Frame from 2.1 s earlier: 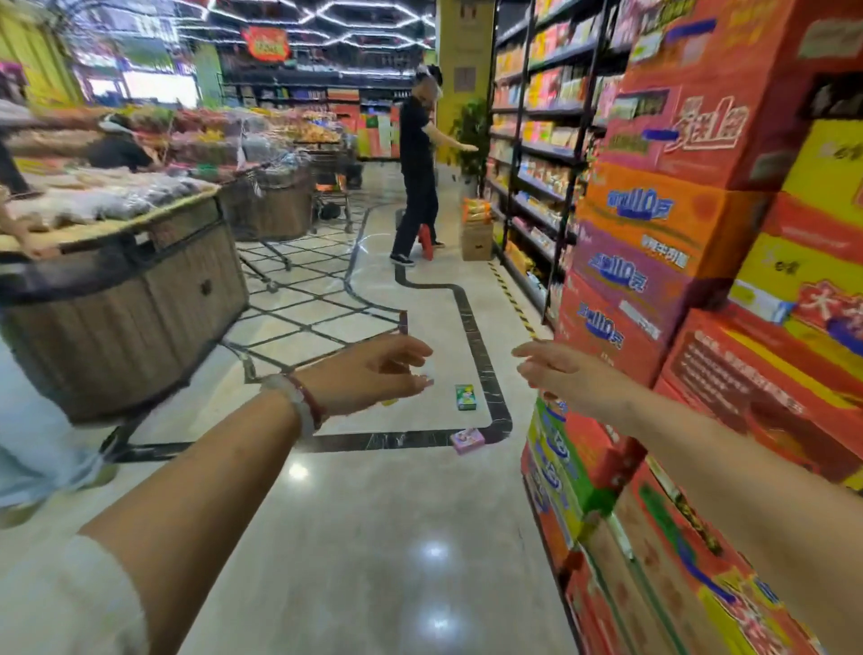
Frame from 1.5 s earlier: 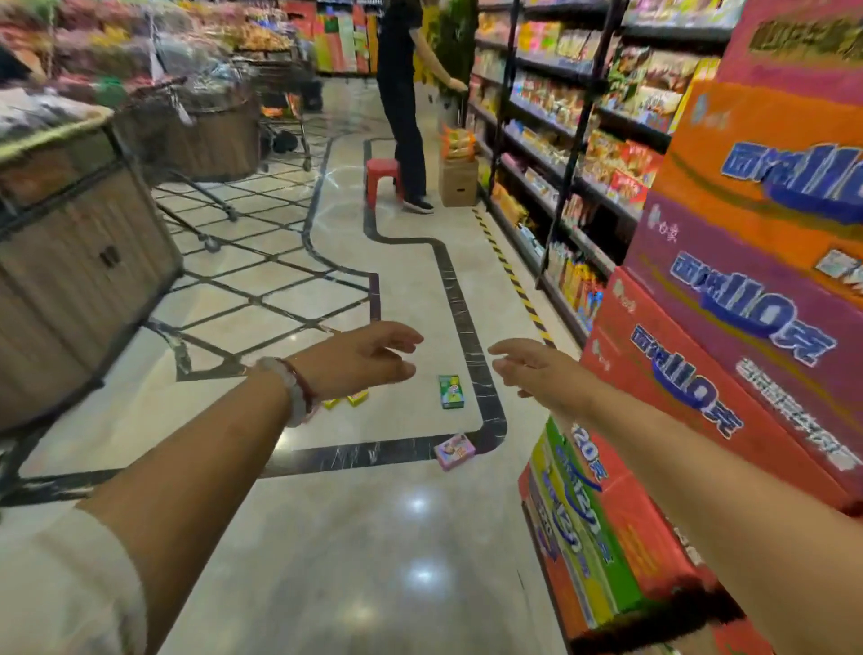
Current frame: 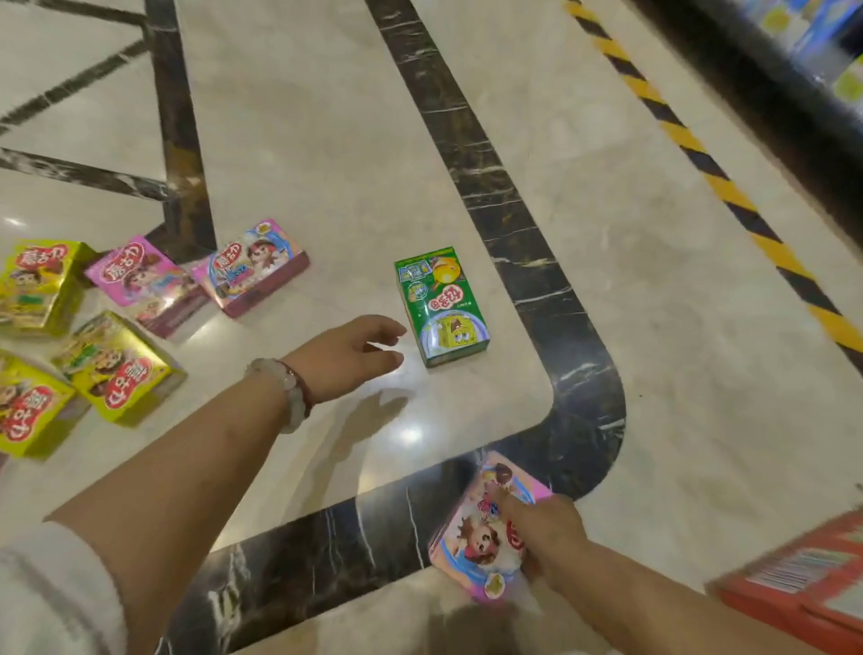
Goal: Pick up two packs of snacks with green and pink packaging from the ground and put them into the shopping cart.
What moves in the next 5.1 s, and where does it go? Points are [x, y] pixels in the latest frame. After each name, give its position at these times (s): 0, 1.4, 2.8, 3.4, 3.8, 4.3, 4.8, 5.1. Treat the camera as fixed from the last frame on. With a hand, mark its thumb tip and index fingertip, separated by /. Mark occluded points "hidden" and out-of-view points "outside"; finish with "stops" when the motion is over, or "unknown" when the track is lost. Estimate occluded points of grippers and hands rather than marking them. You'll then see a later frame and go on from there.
green snack box: [441, 305] [405, 307] hidden hidden hidden hidden hidden hidden
pink and blue snack box: [489, 527] [538, 399] hidden hidden hidden hidden hidden hidden
left hand: [402, 356]/[409, 332] [430, 302]/[392, 305] unknown
right hand: [481, 490]/[511, 512] [534, 340]/[541, 335] unknown

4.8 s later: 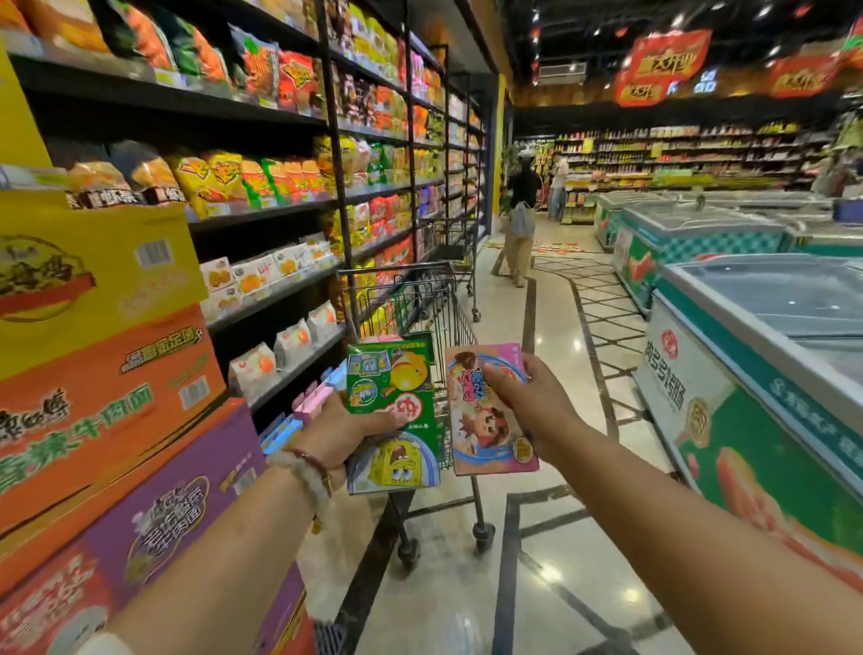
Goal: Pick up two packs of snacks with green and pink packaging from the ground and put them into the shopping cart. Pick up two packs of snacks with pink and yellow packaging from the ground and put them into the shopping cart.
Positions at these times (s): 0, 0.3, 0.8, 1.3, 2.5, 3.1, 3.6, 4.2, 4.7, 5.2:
green snack box: [392, 415] [382, 346] [394, 318] [387, 329] [372, 351] [377, 351] [377, 351] [377, 351] hidden hidden
pink and blue snack box: [491, 409] [452, 339] [441, 313] [416, 332] [396, 352] [399, 348] [399, 348] [399, 348] hidden hidden
left hand: [402, 421]/[393, 401] [391, 347]/[386, 340] [399, 320]/[395, 316] [392, 328]/[383, 327] [383, 351]/[374, 347] [377, 327]/[371, 325] [366, 269]/[366, 268] [355, 220]/[352, 214] [266, 258]/[245, 255] unknown
right hand: [481, 362]/[492, 358] [443, 313]/[451, 312] [435, 295]/[439, 299] [411, 321]/[413, 324] [396, 349]/[399, 344] [401, 329]/[406, 329] [396, 268]/[398, 266] [379, 209]/[369, 207] [297, 223]/[269, 219] unknown

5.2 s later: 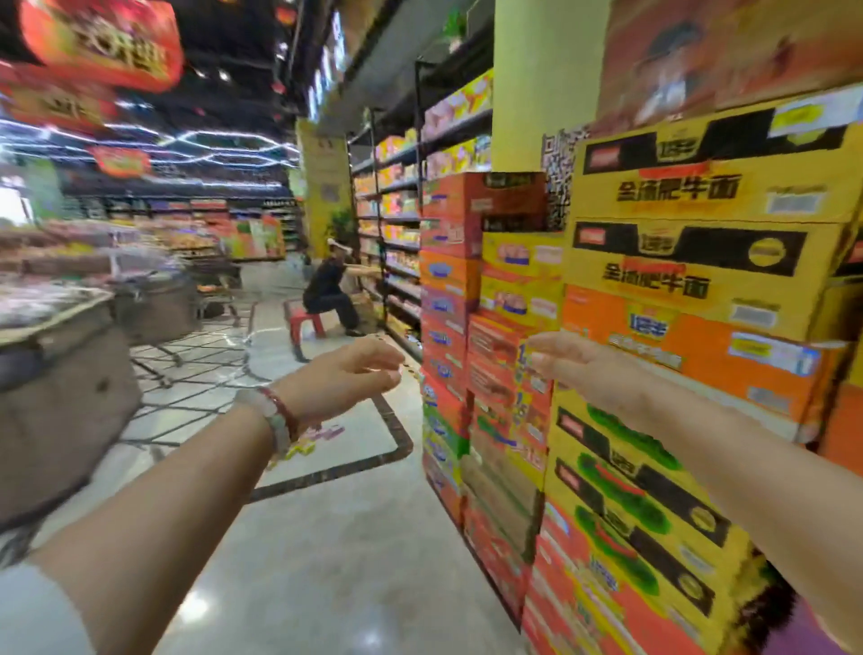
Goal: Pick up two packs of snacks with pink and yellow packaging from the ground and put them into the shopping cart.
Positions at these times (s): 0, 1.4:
left hand: [398, 372]/[408, 359] [252, 304]/[253, 301]
right hand: [530, 351]/[520, 339] [290, 298]/[288, 298]

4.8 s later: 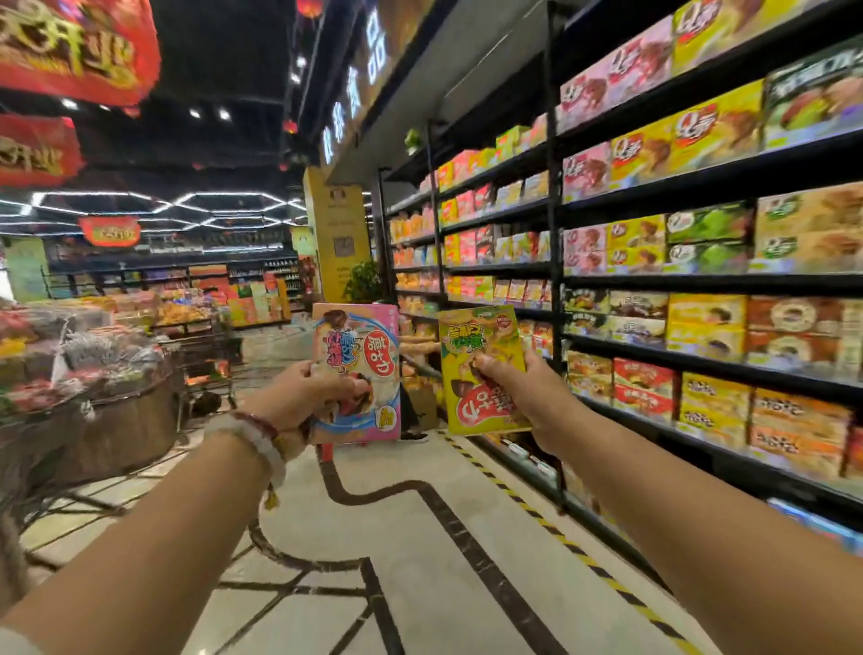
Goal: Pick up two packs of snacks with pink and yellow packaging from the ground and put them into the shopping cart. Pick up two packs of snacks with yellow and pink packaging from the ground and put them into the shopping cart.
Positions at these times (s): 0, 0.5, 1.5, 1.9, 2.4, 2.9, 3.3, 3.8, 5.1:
pink and blue snack box: [356, 373] outside hidden hidden hidden hidden hidden hidden hidden
left hand: [370, 383]/[371, 366] outside unknown

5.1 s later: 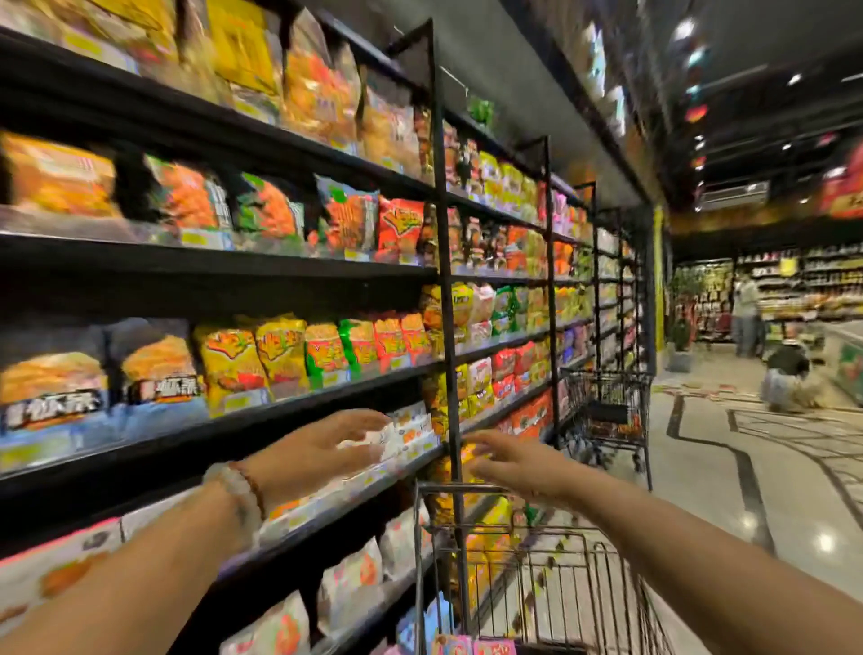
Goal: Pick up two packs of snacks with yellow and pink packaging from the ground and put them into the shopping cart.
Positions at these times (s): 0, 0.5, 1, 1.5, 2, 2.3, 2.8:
left hand: [395, 449]/[391, 423] [153, 617]/[182, 510] unknown
right hand: [463, 456]/[457, 428] [345, 506]/[327, 450] unknown

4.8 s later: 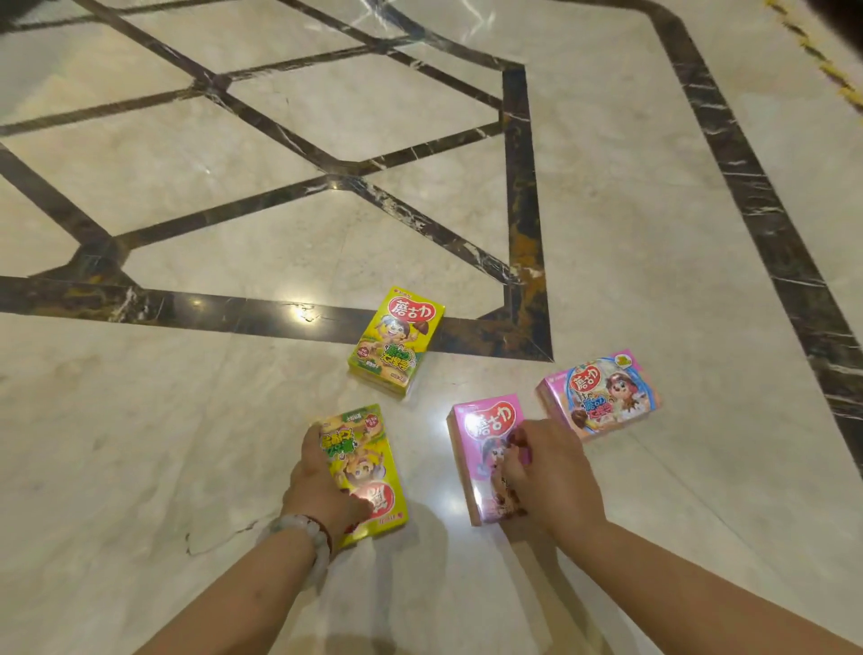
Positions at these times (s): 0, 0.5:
yellow snack box: [361, 474] [392, 497]
pink snack box: [491, 456] [464, 478]
left hand: [376, 506]/[319, 426] [416, 485]/[368, 466]
right hand: [501, 448]/[519, 438] [456, 476]/[483, 464]

